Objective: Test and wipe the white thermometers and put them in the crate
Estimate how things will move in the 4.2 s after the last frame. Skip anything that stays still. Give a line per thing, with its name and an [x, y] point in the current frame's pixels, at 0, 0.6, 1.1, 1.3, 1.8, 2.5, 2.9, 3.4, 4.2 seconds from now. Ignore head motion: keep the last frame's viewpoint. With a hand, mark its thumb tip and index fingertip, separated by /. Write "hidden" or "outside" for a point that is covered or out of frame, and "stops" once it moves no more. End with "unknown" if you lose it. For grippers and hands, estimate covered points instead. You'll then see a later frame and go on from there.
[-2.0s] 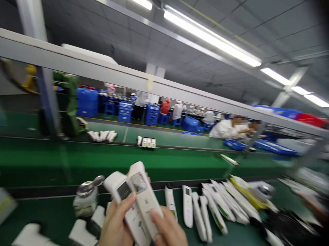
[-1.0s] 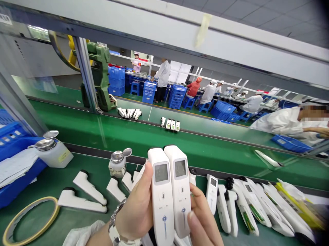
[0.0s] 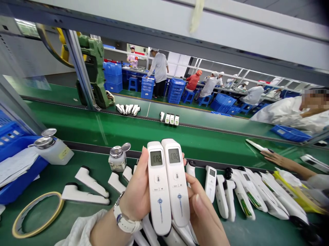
white infrared thermometer: [159, 187] [163, 189] [164, 178] [164, 180] [162, 184] [163, 189] [161, 187] [153, 182] [163, 187]
white infrared thermometer: [177, 182] [181, 182] [176, 175] [176, 177] [191, 176] [180, 181] [178, 182] [187, 174] [178, 177]
left hand: [148, 149]/[181, 154] [155, 155]/[182, 163] [161, 158]/[166, 147] [160, 158]/[167, 148] [172, 166]/[167, 153] [165, 162]/[168, 151] [163, 159]/[166, 148] [146, 147]/[157, 146] [157, 151]/[164, 149]
right hand: [192, 190]/[177, 172] [175, 199]/[172, 171] [179, 204]/[181, 172] [179, 207]/[182, 175] [174, 194]/[178, 171] [184, 187]/[175, 170] [186, 181]/[172, 169] [192, 180]/[181, 171] [179, 192]/[178, 166]

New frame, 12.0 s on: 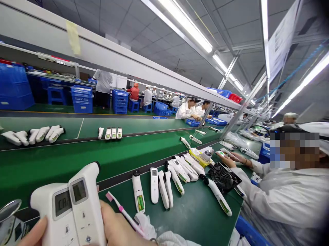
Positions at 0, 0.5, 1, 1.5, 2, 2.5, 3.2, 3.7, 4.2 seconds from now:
white infrared thermometer: hidden [69, 227] [68, 232] [71, 227] [53, 225] [85, 240] [90, 220] [88, 222] [86, 220]
white infrared thermometer: [87, 208] [87, 212] [87, 216] [87, 215] [72, 216] [101, 231] [104, 226] [100, 233] [101, 212]
white wiping cloth: [172, 239] [172, 239] [155, 238] [145, 237] [138, 237] [122, 210] [84, 235] [87, 228] [118, 233]

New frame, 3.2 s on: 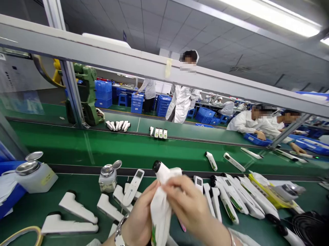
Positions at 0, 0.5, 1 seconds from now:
white infrared thermometer: [169, 205] [169, 208] [166, 193]
white wiping cloth: [161, 202] [163, 198] [172, 219]
left hand: [161, 183]/[168, 179] [163, 184]/[168, 179] [156, 175]/[170, 180]
right hand: [169, 200]/[161, 196] [170, 199]/[161, 193] [173, 209]/[166, 206]

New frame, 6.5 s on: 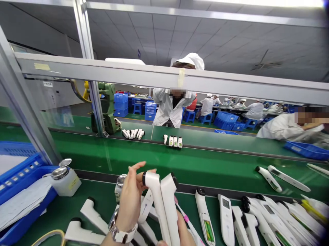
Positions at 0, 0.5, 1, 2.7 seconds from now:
white infrared thermometer: [165, 208] [165, 211] [164, 210] [161, 221]
white infrared thermometer: [180, 208] [181, 209] [182, 211] [185, 218]
left hand: [140, 170]/[147, 165] [156, 181]/[170, 180] [165, 183]/[163, 172] [147, 178]/[158, 170]

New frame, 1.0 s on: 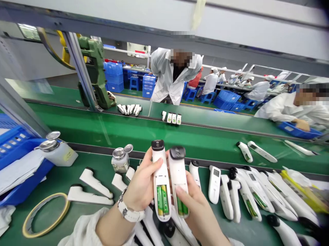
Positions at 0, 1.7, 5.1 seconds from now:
white infrared thermometer: [161, 180] [158, 190] hidden
left hand: [163, 157]/[161, 146] [143, 151]/[156, 144] [158, 156]/[154, 141]
right hand: [177, 182]/[173, 170] [185, 194]/[181, 172] unknown

